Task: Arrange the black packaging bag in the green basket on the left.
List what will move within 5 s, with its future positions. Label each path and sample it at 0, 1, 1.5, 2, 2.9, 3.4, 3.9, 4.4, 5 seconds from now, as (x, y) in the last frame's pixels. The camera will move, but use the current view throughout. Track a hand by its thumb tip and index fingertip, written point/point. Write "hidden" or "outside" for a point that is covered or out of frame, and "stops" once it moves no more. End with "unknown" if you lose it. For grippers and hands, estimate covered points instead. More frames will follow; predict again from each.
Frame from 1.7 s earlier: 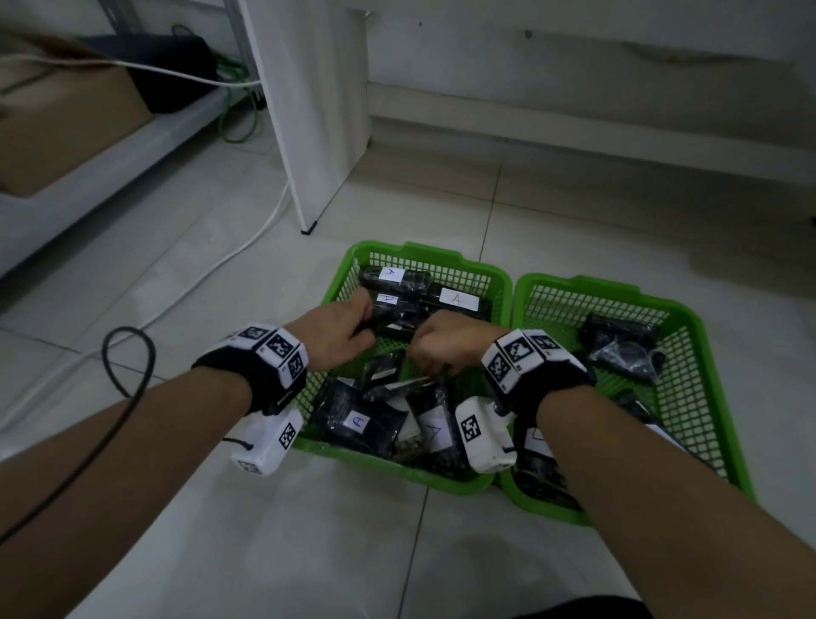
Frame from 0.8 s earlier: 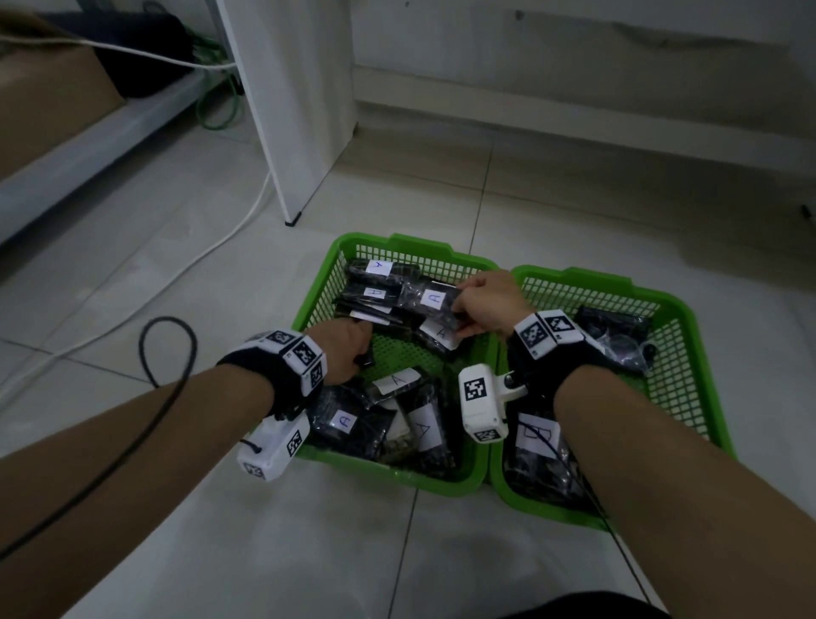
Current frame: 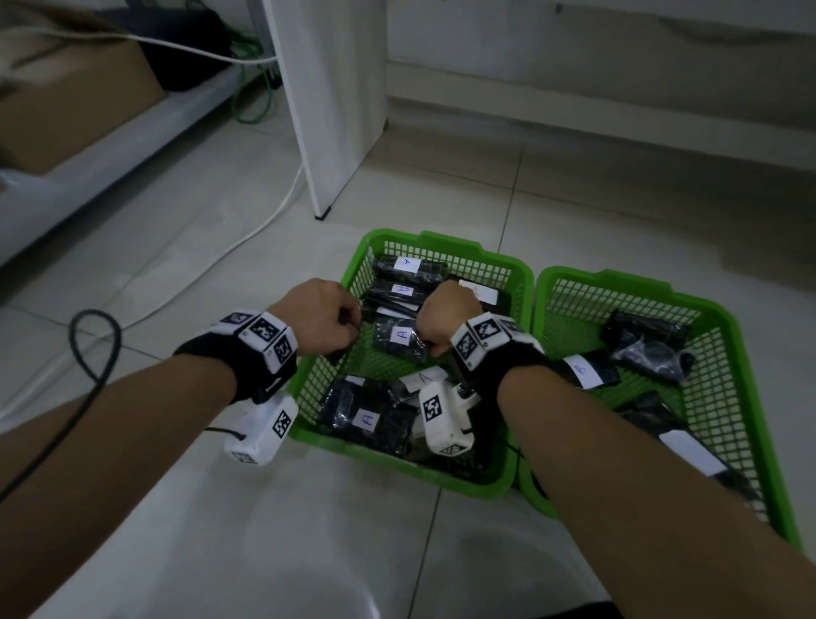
small black bag labelled A: (400, 337) (391, 343) (383, 336) (375, 330) (392, 325) (446, 315) (496, 260) (501, 278) (506, 275)
flat black bag labelled A: (418, 382) (416, 359) (391, 322) (473, 327) (473, 327) (473, 327) (473, 327) (473, 327) (490, 316)
left hand: (351, 334)/(360, 329) (368, 357)/(382, 345) (383, 336)/(387, 308) (350, 325)/(367, 306) (391, 309)/(385, 310) (434, 319)/(425, 303) (456, 314)/(461, 319) (452, 356)/(483, 349) (452, 339)/(476, 329)
right hand: (422, 328)/(431, 332) (431, 383)/(423, 354) (394, 346)/(397, 321) (392, 335)/(392, 324) (410, 351)/(403, 333) (470, 318)/(477, 305) (489, 276)/(498, 275) (504, 299)/(515, 304) (509, 288)/(510, 297)

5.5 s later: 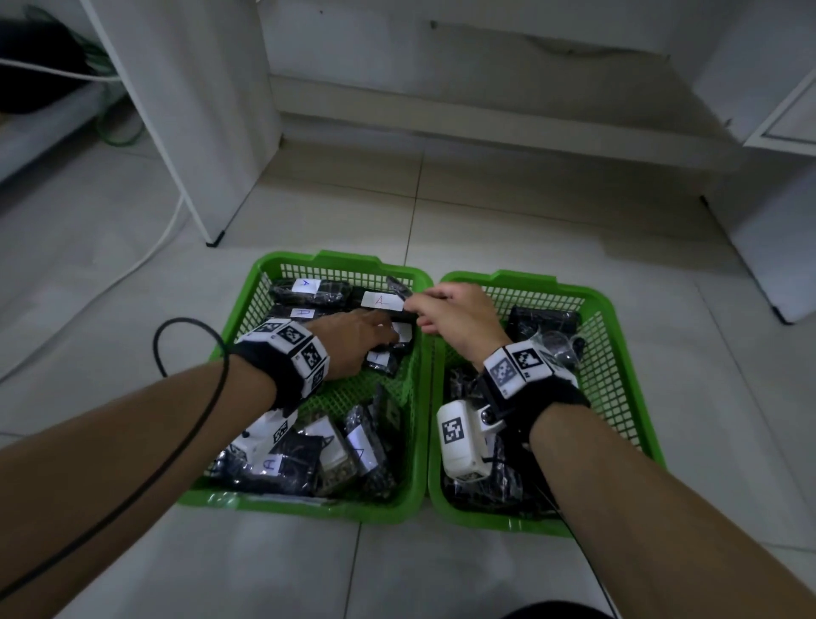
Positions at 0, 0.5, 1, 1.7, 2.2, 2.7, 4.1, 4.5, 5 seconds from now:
small black bag labelled A: (400, 287) (397, 287) (400, 286) (395, 294) (391, 304) (398, 295) hidden hidden hidden
flat black bag labelled A: (399, 333) (396, 337) (389, 343) (379, 351) stops
long black bag labelled A: (365, 448) (365, 448) (365, 448) (365, 448) (365, 448) (365, 448) (379, 397) (379, 375) (411, 334)
left hand: (355, 350)/(396, 333) (367, 346)/(394, 331) (375, 359)/(403, 334) (326, 299)/(341, 281) (354, 336)/(362, 319) (378, 369)/(403, 346) (323, 358)/(330, 371) (342, 400)/(364, 388) (360, 413)/(359, 424)
right hand: (401, 300)/(407, 308) (402, 300)/(407, 310) (404, 297)/(409, 311) (397, 306)/(407, 310) (393, 317)/(406, 312) (403, 308)/(410, 308) (387, 380)/(385, 367) (391, 364)/(385, 354) (408, 307)/(400, 319)

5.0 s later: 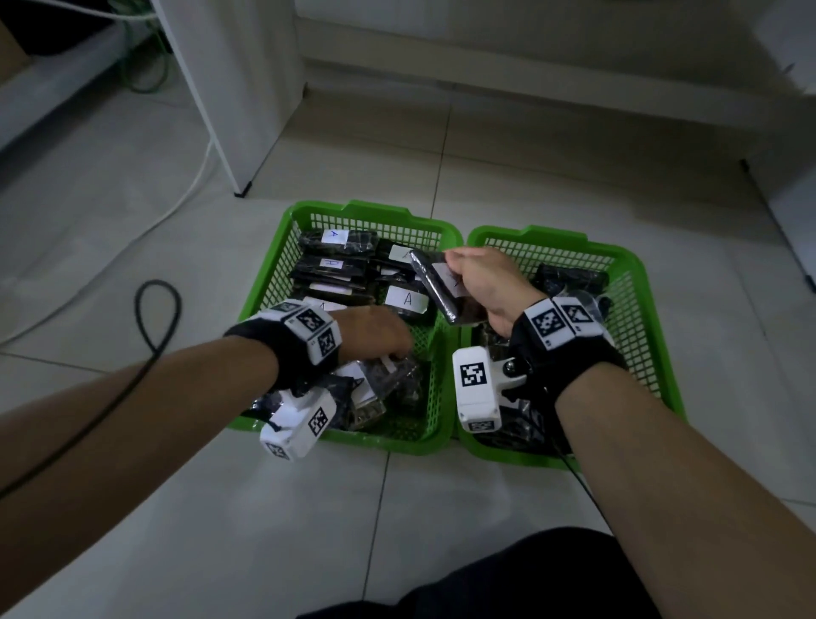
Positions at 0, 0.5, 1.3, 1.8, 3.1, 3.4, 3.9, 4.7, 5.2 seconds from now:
small black bag labelled A: hidden hidden hidden hidden (404, 266) (430, 250) (393, 226) (389, 272) (393, 273)
long black bag labelled A: (442, 283) (435, 275) (408, 312) (392, 333) stops
small shiny black bag labelled A: (405, 380) (385, 397) (299, 350) (318, 343) (337, 285) (326, 258) (357, 223) (351, 270) (388, 254)
left hand: (391, 357)/(390, 367) (405, 377)/(389, 380) (319, 326)/(307, 333) (336, 314)/(316, 319) (354, 273)/(346, 272) (337, 269)/(338, 249) (388, 236)/(382, 226) (372, 296)/(363, 231) (385, 253)/(378, 232)
right hand: (442, 255)/(431, 268) (419, 265)/(423, 275) (380, 326)/(373, 301) (411, 295)/(405, 292) (415, 292)/(434, 272) (437, 253)/(433, 235) (395, 242)/(407, 227) (407, 264)/(401, 262) (403, 241)/(399, 223)

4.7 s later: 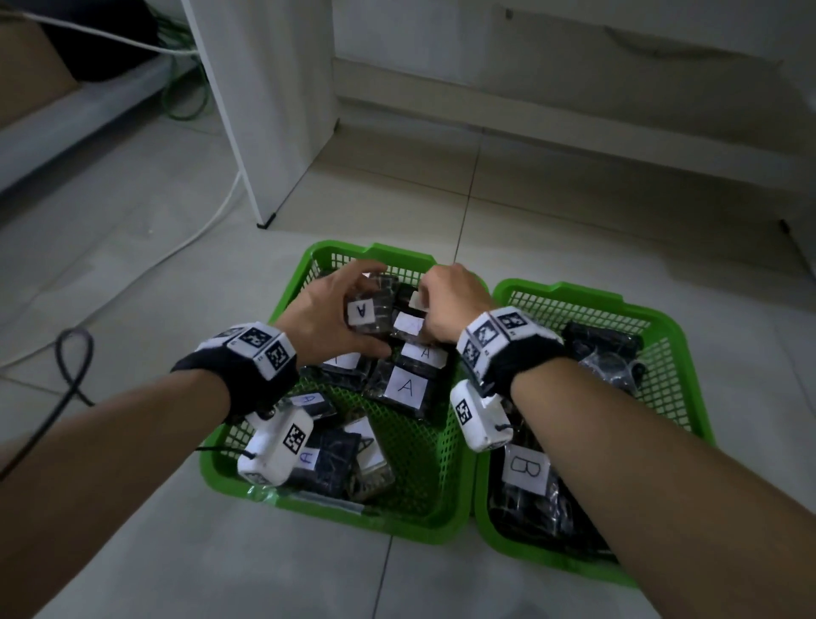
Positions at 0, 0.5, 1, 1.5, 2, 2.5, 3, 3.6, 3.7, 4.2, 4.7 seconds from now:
small shiny black bag labelled A: (367, 310) (410, 300) (426, 302) (451, 299) (446, 306) (385, 382) (377, 382) (351, 367) (345, 363) (417, 310) (437, 317)
left hand: (390, 351)/(386, 280) (408, 307)/(401, 283) (405, 333)/(421, 315) (387, 396)/(425, 377) (391, 374)/(426, 325) (325, 375)/(334, 353) (302, 427)/(322, 377) (315, 367)/(316, 373) (330, 341)/(333, 351) (390, 314)/(391, 306) (398, 324)/(402, 325)
right hand: (428, 315)/(423, 313) (427, 295)/(424, 275) (414, 325)/(432, 294) (433, 321)/(456, 314) (430, 337)/(450, 310) (412, 394)/(402, 371) (400, 395)/(397, 374) (407, 371)/(407, 368) (394, 371)/(394, 352) (417, 335)/(426, 291) (426, 346)/(441, 323)

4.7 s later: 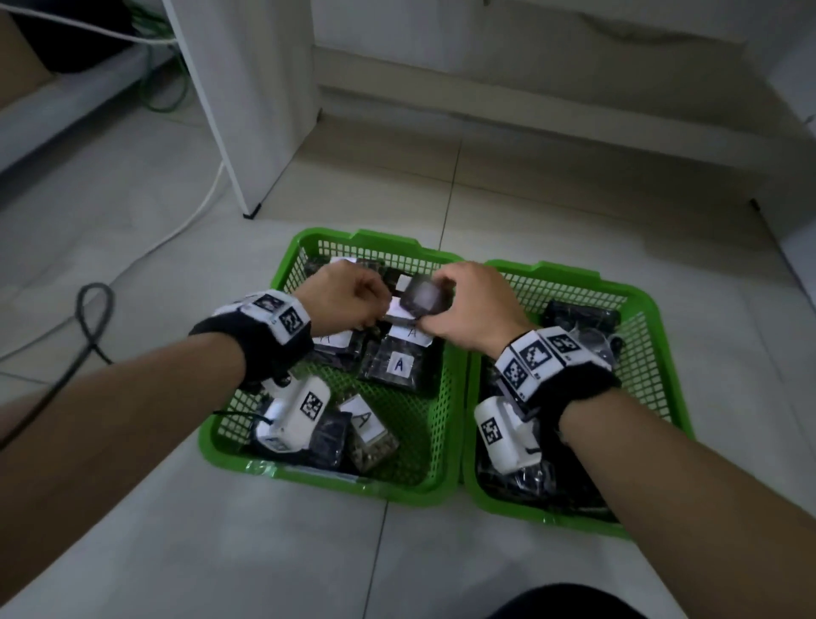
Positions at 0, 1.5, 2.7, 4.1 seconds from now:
small shiny black bag labelled A: (425, 296) (368, 358) hidden hidden
brownish packet labelled A: (367, 431) (367, 431) (313, 319) hidden
wide black bag labelled A: (320, 440) (320, 440) (320, 440) (364, 291)
left hand: (386, 303)/(391, 304) (337, 383)/(341, 378) (275, 306)/(308, 282) (358, 279)/(368, 277)
right hand: (415, 324)/(428, 302) (377, 396)/(391, 382) (334, 343)/(339, 311) (399, 292)/(417, 272)

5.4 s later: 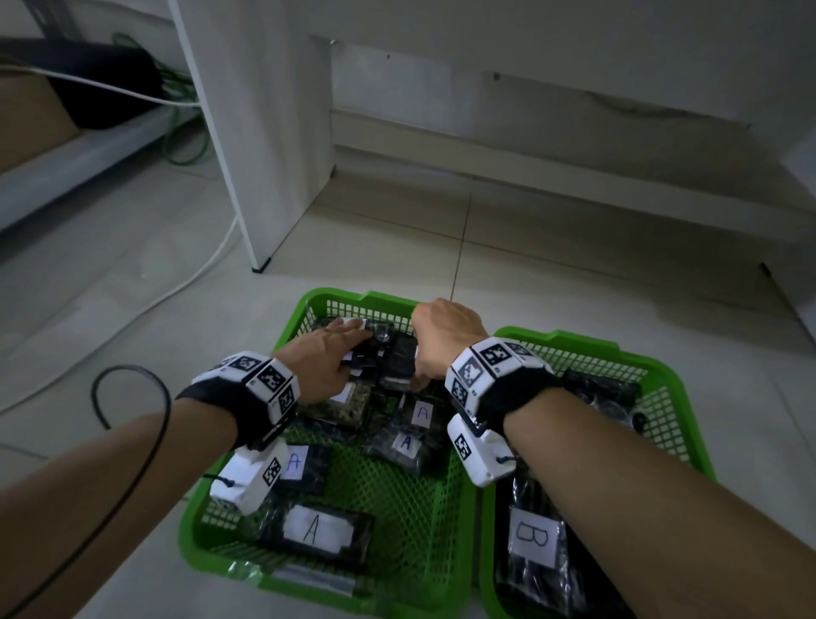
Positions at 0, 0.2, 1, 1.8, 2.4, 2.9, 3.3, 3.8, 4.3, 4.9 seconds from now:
small shiny black bag labelled A: hidden hidden hidden hidden (446, 365) (472, 351) (476, 369) hidden hidden hidden
brownish packet labelled A: (342, 401) (342, 401) (342, 401) (342, 401) (342, 401) hidden hidden hidden hidden (341, 434)
wide black bag labelled A: (393, 360) (387, 359) (396, 374) (411, 375) (411, 375) (438, 377) (439, 380) (415, 379) stops
left hand: (348, 362)/(374, 323) (356, 369)/(375, 322) (368, 442)/(382, 365) (402, 462)/(386, 435) (408, 460)/(406, 425) (421, 408)/(427, 359) (433, 400)/(434, 359) (394, 406)/(416, 373) (396, 400)/(413, 366) (309, 432)/(309, 428)
right hand: (422, 368)/(430, 349) (412, 393)/(420, 362) (423, 409)/(427, 383) (426, 430)/(438, 416) (463, 365)/(471, 379) (491, 353)/(493, 361) (481, 376)/(490, 379) (432, 453)/(436, 423) (426, 439)/(433, 415) (348, 505)/(353, 484)

